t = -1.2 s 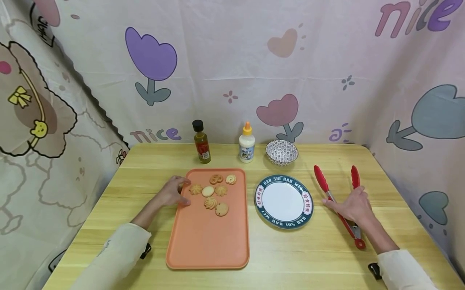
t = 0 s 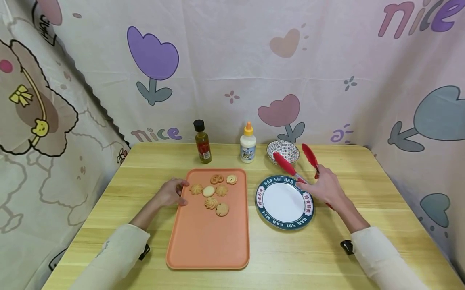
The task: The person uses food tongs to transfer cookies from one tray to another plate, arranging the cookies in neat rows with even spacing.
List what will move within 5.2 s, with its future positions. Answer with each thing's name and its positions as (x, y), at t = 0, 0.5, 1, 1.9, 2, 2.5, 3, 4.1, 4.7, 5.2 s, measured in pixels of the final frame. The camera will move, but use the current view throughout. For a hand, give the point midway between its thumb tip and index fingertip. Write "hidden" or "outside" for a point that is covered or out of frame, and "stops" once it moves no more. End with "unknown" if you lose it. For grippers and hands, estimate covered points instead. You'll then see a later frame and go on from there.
red-tipped metal tongs: (311, 180) (289, 178) (267, 181) (261, 183) (261, 183) (269, 182) (290, 185) (310, 196) (286, 188) (261, 188)
small round chip cookie: (231, 180) (231, 180) (231, 179) (231, 178) (231, 178) (237, 176) (255, 177) (275, 187) stops
right hand: (304, 176) (278, 176) (257, 184) (252, 187) (251, 187) (259, 186) (281, 187) (301, 198) (277, 190) (253, 192)

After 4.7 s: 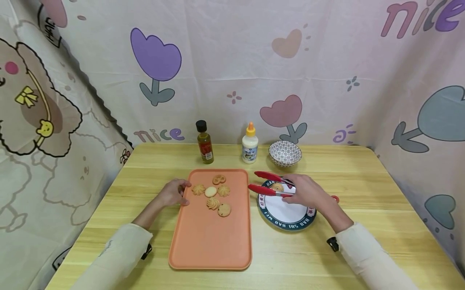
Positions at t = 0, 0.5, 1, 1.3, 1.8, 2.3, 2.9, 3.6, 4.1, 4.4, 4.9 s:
red-tipped metal tongs: (288, 188) (264, 189) (254, 191) (254, 191) (260, 190) (285, 189) (319, 193) (328, 200) (320, 193) (303, 190) (273, 197)
flower-shaped butter cookie: (223, 191) (223, 191) (223, 189) (223, 188) (228, 187) (250, 184) (281, 181) (291, 188) stops
right hand: (279, 190) (255, 193) (247, 196) (246, 197) (252, 196) (276, 192) (310, 194) (320, 201) (310, 195) (295, 192) (264, 201)

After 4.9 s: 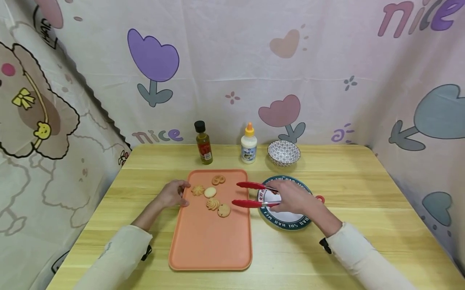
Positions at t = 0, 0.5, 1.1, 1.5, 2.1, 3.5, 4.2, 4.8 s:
red-tipped metal tongs: (272, 197) (262, 206) (258, 208) (266, 203) (296, 198) (297, 200) (260, 198) (248, 202)
large round chip cookie: (224, 210) (224, 210) (222, 210) (229, 203) (257, 193) (270, 200) stops
right hand: (264, 201) (254, 210) (250, 213) (257, 207) (287, 201) (287, 203) (249, 204) (238, 206)

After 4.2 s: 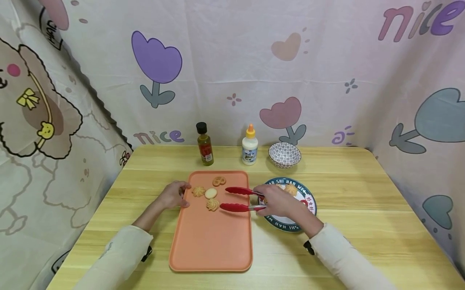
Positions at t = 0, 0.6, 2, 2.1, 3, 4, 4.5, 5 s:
red-tipped metal tongs: (261, 200) (249, 203) (291, 197) (297, 197) (326, 209) (329, 214) (327, 212) (320, 207)
swirled butter cookie: (212, 205) (212, 203) (252, 191) (257, 191) (285, 198) (285, 201) stops
right hand: (250, 205) (239, 208) (282, 200) (287, 200) (317, 212) (318, 218) (317, 215) (310, 209)

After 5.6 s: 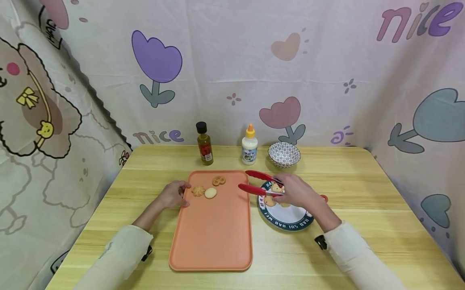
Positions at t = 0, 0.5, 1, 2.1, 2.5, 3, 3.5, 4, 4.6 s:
red-tipped metal tongs: (278, 188) (254, 184) (246, 184) (271, 187) (299, 193) (327, 205) (343, 214) (341, 213) (307, 200)
pretzel-shaped cookie: (219, 181) (219, 181) (220, 180) (239, 181) (260, 185) (287, 193) (299, 200) stops
right hand: (269, 191) (245, 187) (238, 190) (264, 192) (288, 196) (317, 206) (331, 216) (330, 215) (297, 202)

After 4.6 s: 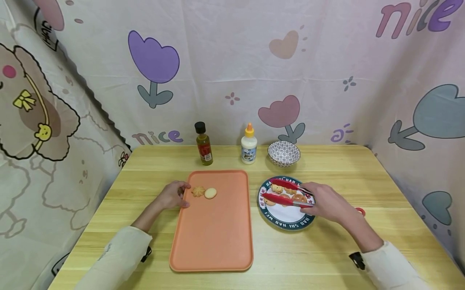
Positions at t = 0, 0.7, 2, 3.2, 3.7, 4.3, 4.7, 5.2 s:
red-tipped metal tongs: (307, 199) (258, 192) (244, 194) (262, 194) (292, 202) (320, 216) (322, 221) (312, 215)
pale plain round cookie: (211, 193) (211, 193) (212, 191) (228, 192) (254, 195) (277, 206) (279, 212) (279, 213)
right hand: (297, 201) (247, 196) (235, 197) (253, 198) (283, 205) (309, 217) (311, 224) (301, 217)

